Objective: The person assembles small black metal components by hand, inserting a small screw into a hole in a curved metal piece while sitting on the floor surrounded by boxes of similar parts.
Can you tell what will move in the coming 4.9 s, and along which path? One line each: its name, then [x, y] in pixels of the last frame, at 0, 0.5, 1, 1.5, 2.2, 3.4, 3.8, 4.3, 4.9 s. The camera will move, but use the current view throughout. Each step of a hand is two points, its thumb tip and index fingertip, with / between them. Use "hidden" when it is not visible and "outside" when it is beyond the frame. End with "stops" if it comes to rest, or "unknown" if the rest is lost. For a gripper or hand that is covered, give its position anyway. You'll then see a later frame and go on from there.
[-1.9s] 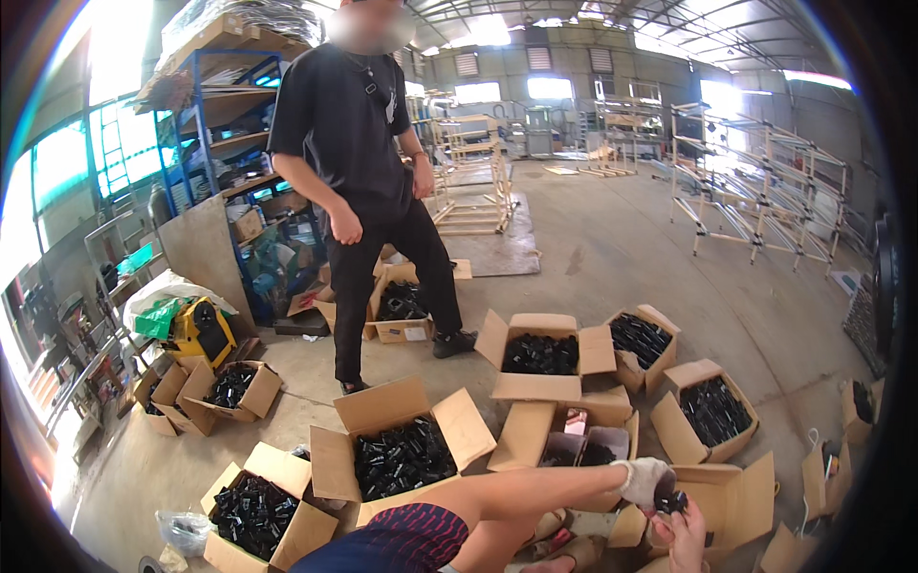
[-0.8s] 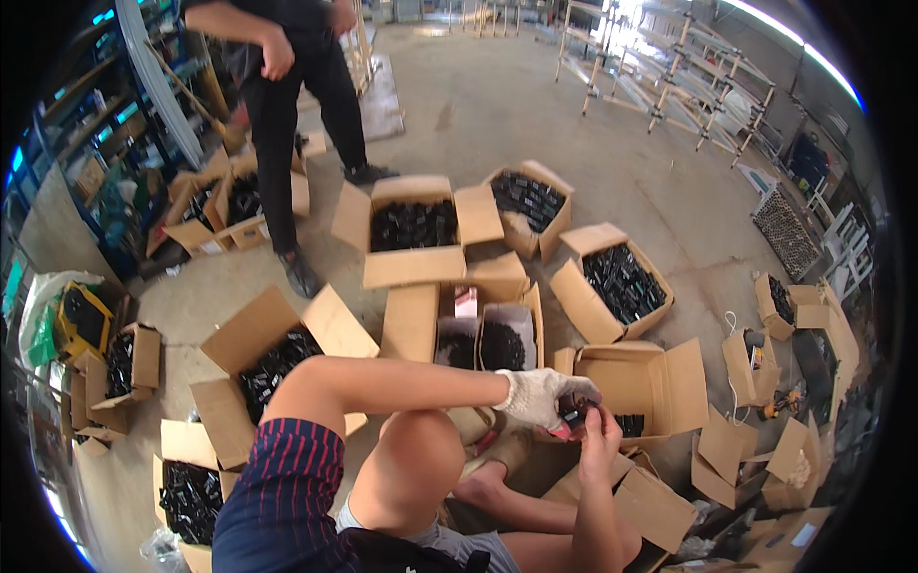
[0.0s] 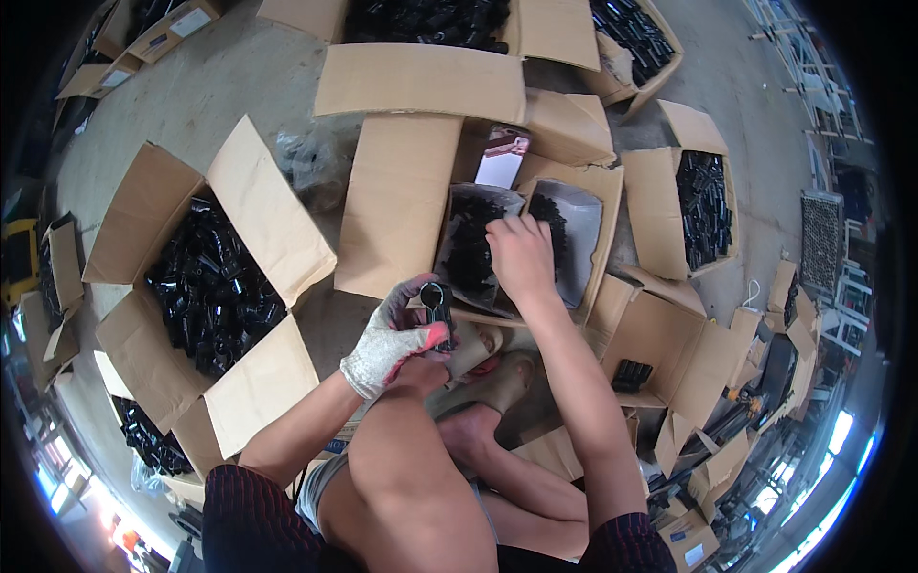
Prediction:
black metal pipe clamp: [438, 311] [430, 286] [434, 275] [459, 284] [473, 301] [464, 283] stops
white and red work glove: [387, 344] [386, 328] [393, 319] [412, 325] [417, 330] [412, 329] [418, 328] stops
small black screw: hidden hidden [463, 258] [486, 285] [488, 303] hidden hidden hidden hidden
left hand: [441, 333]/[432, 281] [432, 301]/[418, 255] [443, 297]/[421, 244] [466, 322]/[441, 252] [471, 337]/[464, 268] [462, 304]/[463, 283] [467, 308]/[462, 282] stops
right hand: [495, 235]/[497, 229] [468, 244]/[468, 243] [470, 262]/[471, 247] [490, 293]/[494, 287] [488, 308]/[493, 304] [527, 251]/[530, 242] [490, 295]/[498, 291] [480, 293]/[483, 284] [475, 287]/[486, 291]

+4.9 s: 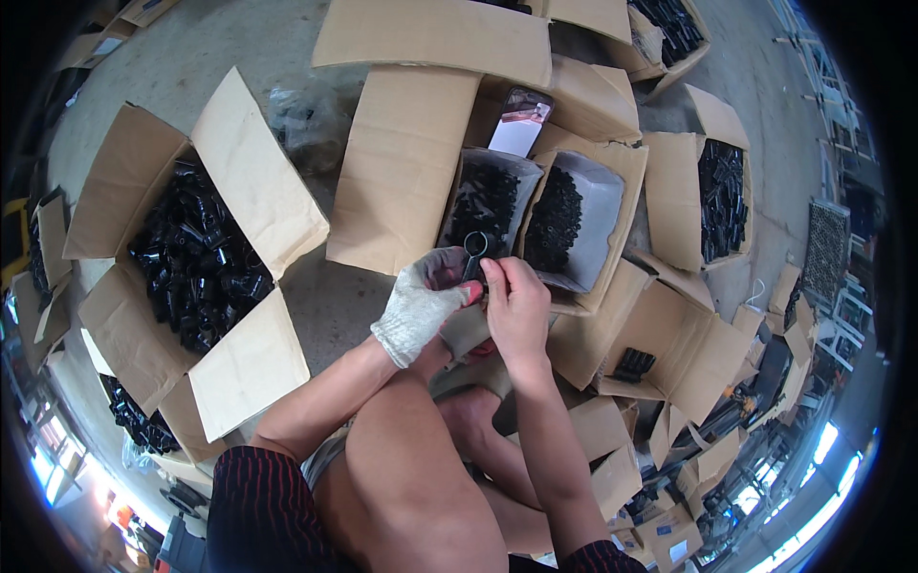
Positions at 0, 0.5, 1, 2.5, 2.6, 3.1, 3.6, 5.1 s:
black metal pipe clamp: [475, 258] [476, 258] [478, 259] [476, 258] [475, 257] [486, 267] [409, 318] hidden
white and red work glove: [422, 305] [423, 304] [422, 306] [420, 306] [419, 305] [428, 312] [353, 386] [498, 373]
left hand: [476, 286]/[464, 256] [472, 288]/[462, 255] [475, 290]/[462, 256] [470, 288]/[457, 256] [472, 286]/[459, 255] [477, 297]/[465, 258] [417, 356]/[407, 312] [557, 394]/[579, 355]
right hand: [483, 264]/[495, 269] [486, 272]/[489, 263] [499, 270]/[498, 259] [488, 261]/[496, 270] [486, 261]/[496, 271] [488, 271]/[498, 285] [415, 337]/[438, 340] [581, 324]/[558, 307]

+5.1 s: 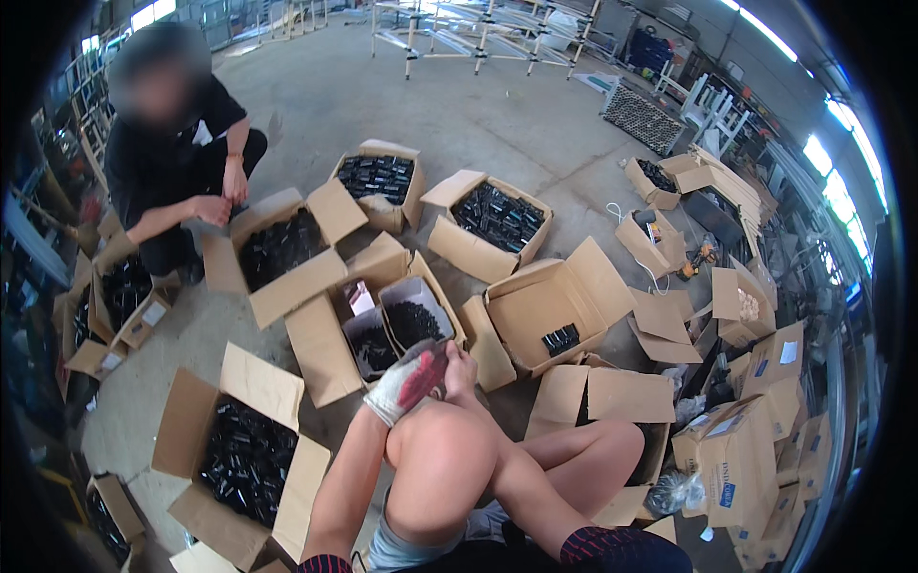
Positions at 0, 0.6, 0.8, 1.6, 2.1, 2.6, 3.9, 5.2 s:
black metal pipe clamp: hidden hidden hidden [579, 332] [492, 319] [396, 367] [376, 366] [357, 370]
white and red work glove: [410, 380] [520, 286] [510, 350] [484, 381] stops
left hand: [424, 353]/[437, 340] [325, 425]/[337, 421] [267, 414]/[278, 433] [403, 366]/[403, 363] [421, 365]/[412, 338] [393, 367]/[381, 350] [374, 363]/[372, 359] [357, 371]/[343, 362]
right hand: [451, 338]/[444, 347] [533, 276]/[518, 290] [515, 320]/[510, 336] [557, 341]/[561, 337] [500, 309]/[497, 307] [409, 373]/[406, 375] [392, 370]/[384, 365] [372, 341]/[371, 338]

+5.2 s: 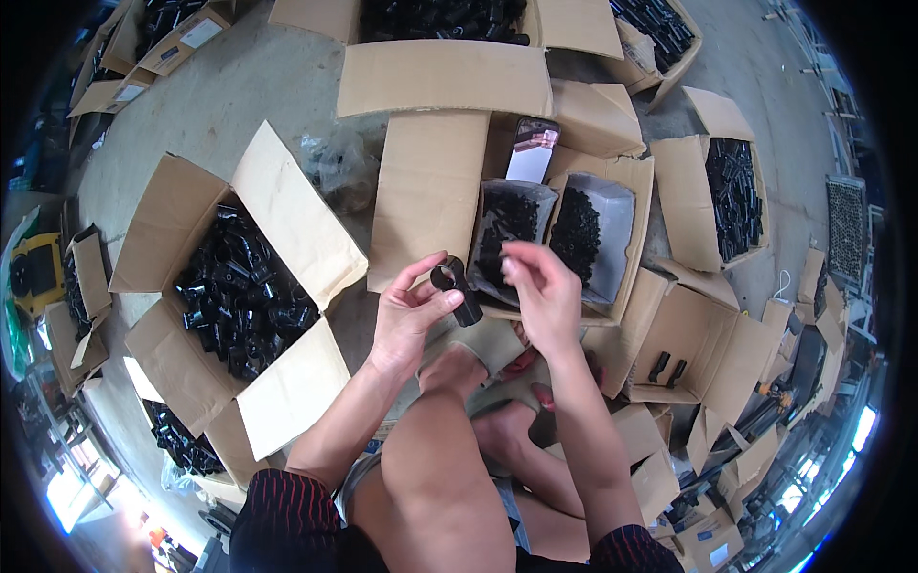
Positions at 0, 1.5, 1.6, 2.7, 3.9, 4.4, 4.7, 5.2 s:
black metal pipe clamp: [456, 289] [509, 281] [513, 281] [501, 281] [489, 280] [487, 281] [489, 281] [491, 270]
left hand: [456, 297]/[442, 255] [502, 296]/[500, 284] [503, 299]/[501, 285] [493, 298]/[493, 286] [484, 286]/[486, 274] stops
right hand: [508, 260]/[508, 250] [585, 252]/[582, 245] [587, 254]/[584, 248] [529, 278]/[531, 268] [499, 283]/[499, 277] [497, 287]/[499, 277] [498, 288]/[503, 284] [494, 277]/[505, 277]

